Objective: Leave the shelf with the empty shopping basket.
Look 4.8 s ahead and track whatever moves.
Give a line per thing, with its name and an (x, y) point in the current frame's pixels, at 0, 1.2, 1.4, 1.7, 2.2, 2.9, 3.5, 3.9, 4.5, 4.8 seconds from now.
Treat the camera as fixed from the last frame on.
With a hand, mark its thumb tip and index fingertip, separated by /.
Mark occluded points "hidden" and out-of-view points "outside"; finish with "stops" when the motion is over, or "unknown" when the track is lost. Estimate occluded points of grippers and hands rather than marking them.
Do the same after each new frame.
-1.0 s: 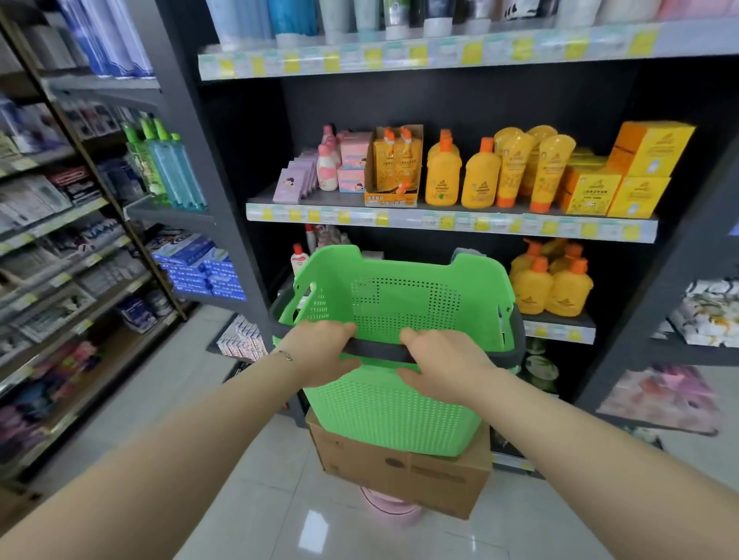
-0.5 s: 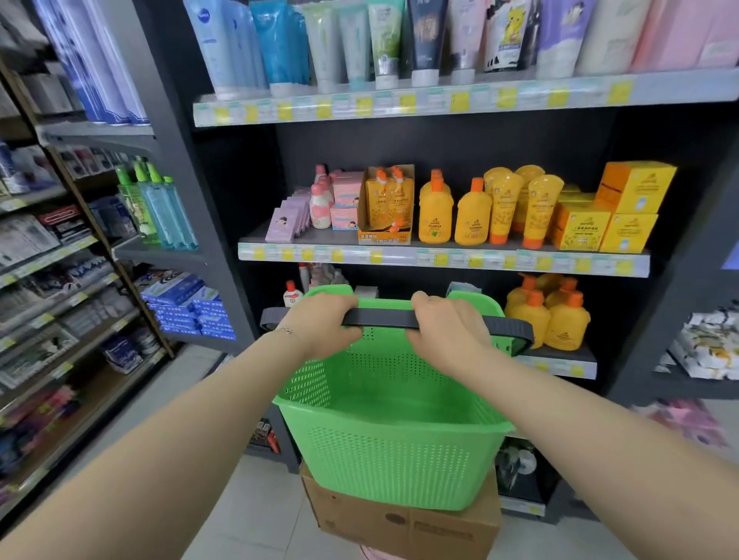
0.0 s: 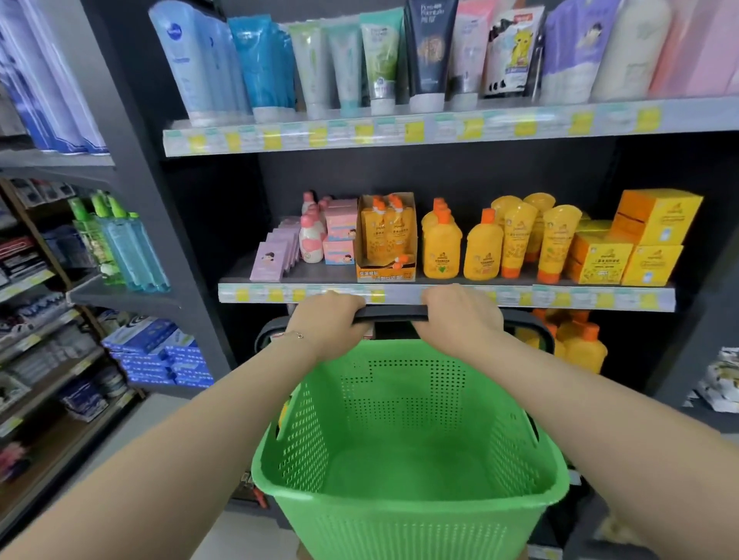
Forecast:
green plastic shopping basket: (410, 450) outside outside outside outside hidden hidden hidden hidden hidden
left hand: (370, 314)/(356, 318) outside outside unknown
right hand: (413, 314)/(430, 312) outside/(11, 470) outside outside unknown

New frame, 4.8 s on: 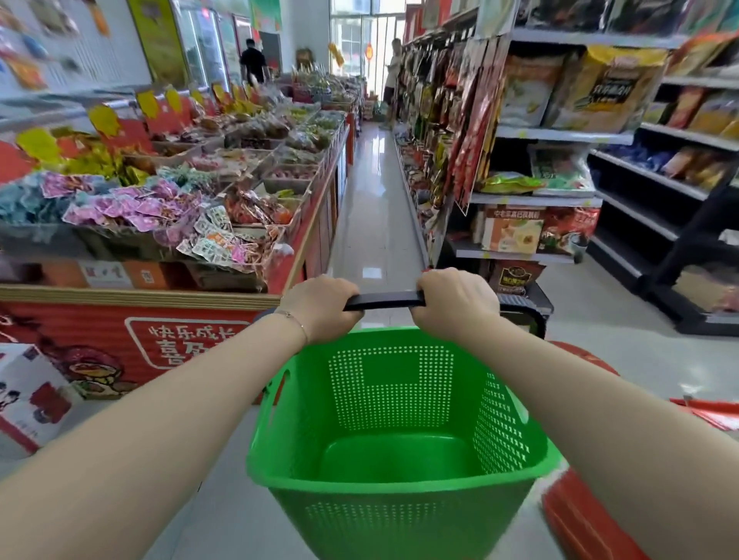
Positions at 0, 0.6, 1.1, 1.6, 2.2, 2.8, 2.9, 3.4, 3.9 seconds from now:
green plastic shopping basket: (403, 439) (393, 263) (393, 203) (386, 173) (386, 165) (377, 178) (377, 182) (379, 206) (379, 221)
left hand: (364, 301)/(348, 311) (371, 199)/(365, 201) (375, 160)/(371, 161) (377, 143)/(373, 145) (377, 148)/(374, 148) (370, 176)/(369, 173) (370, 181)/(369, 178) (370, 207)/(371, 205) (370, 222)/(372, 220)
right hand: (419, 301)/(429, 300) (400, 197)/(408, 198) (397, 157)/(403, 158) (393, 143)/(397, 141) (391, 148)/(394, 147) (386, 176)/(387, 173) (387, 182)/(387, 179) (389, 206)/(387, 204) (389, 222)/(388, 220)

